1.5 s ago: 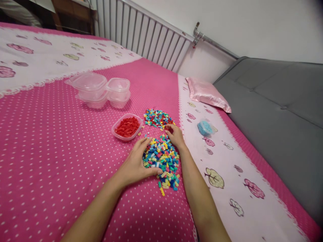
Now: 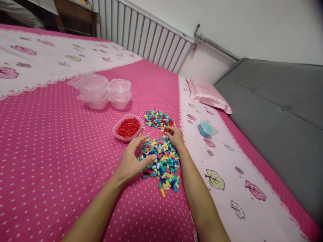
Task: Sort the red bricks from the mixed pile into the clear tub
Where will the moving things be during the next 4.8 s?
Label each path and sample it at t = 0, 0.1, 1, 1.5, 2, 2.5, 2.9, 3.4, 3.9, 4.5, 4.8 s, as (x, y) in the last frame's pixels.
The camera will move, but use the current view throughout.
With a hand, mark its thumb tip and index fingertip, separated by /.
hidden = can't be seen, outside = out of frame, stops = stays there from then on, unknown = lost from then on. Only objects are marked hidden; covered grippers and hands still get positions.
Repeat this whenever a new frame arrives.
left hand: (157, 155)/(149, 137) (155, 154)/(149, 137) (131, 133)/(147, 134) (127, 132)/(148, 135) (126, 132)/(150, 138) (123, 132)/(145, 136) stops
right hand: (165, 132)/(164, 128) (165, 132)/(164, 127) (171, 130)/(170, 130) (156, 135)/(154, 134) (156, 137)/(152, 132) (166, 126)/(166, 119) (158, 133)/(157, 125) (167, 134)/(163, 134) (174, 131)/(168, 127) (175, 132)/(172, 125) (175, 133)/(173, 131)

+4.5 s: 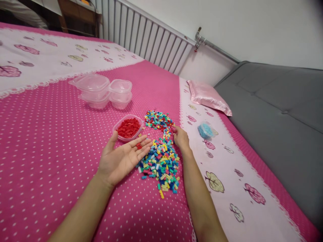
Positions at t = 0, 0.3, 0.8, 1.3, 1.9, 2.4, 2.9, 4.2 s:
right hand: (175, 133)/(172, 126) (175, 134)/(172, 132) (166, 127)/(163, 127) (160, 130)/(154, 125) (165, 132)/(163, 128) (168, 132)/(165, 130) (167, 132)/(165, 129) (164, 131)/(162, 127)

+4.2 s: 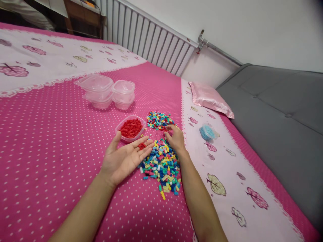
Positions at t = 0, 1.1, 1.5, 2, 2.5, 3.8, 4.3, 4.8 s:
handful of red bricks: (142, 146) (141, 148) (130, 155) hidden hidden hidden hidden hidden
left hand: (124, 132)/(146, 136) (124, 132)/(147, 136) (132, 135)/(134, 151) (142, 161)/(127, 178) (143, 163)/(132, 181) (146, 163)/(140, 164) (142, 161)/(132, 178) (141, 160)/(131, 176)
right hand: (166, 132)/(164, 128) (155, 138)/(151, 130) (177, 131)/(178, 124) (193, 190)/(193, 177) (193, 189)/(193, 177) (191, 187)/(194, 178) (194, 190)/(196, 178) (195, 193)/(196, 180)

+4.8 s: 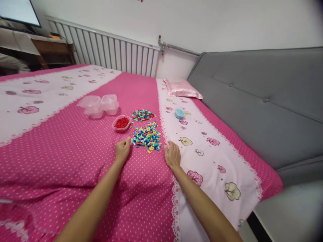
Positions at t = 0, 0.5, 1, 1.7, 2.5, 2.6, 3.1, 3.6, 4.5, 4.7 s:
handful of red bricks: hidden hidden hidden (132, 111) (141, 120) (142, 121) stops
small red brick: hidden hidden hidden hidden (153, 116) (153, 115) (149, 107) hidden hidden hidden
left hand: (130, 137)/(128, 147) (131, 137)/(130, 143) (127, 134)/(124, 144) (132, 108)/(132, 107) (139, 117)/(141, 115) (140, 118)/(142, 116) stops
right hand: (166, 146)/(168, 142) (147, 155)/(157, 137) (136, 143)/(146, 129) (156, 113)/(153, 111) (155, 116)/(153, 115) (155, 115)/(154, 114) (149, 108)/(148, 107) (153, 109)/(151, 108) (155, 114)/(153, 114) (153, 110)/(151, 110)

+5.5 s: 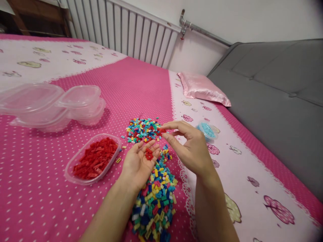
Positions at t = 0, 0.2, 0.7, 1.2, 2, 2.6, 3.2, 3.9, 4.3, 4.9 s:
right hand: (166, 134)/(160, 130) (164, 135)/(159, 130) (169, 133)/(165, 129) (164, 137)/(162, 134) (167, 136)/(164, 135) (166, 136)/(162, 136) (171, 126)/(167, 124) (161, 136)/(156, 133) (161, 133)/(158, 124) (174, 139)/(168, 138)

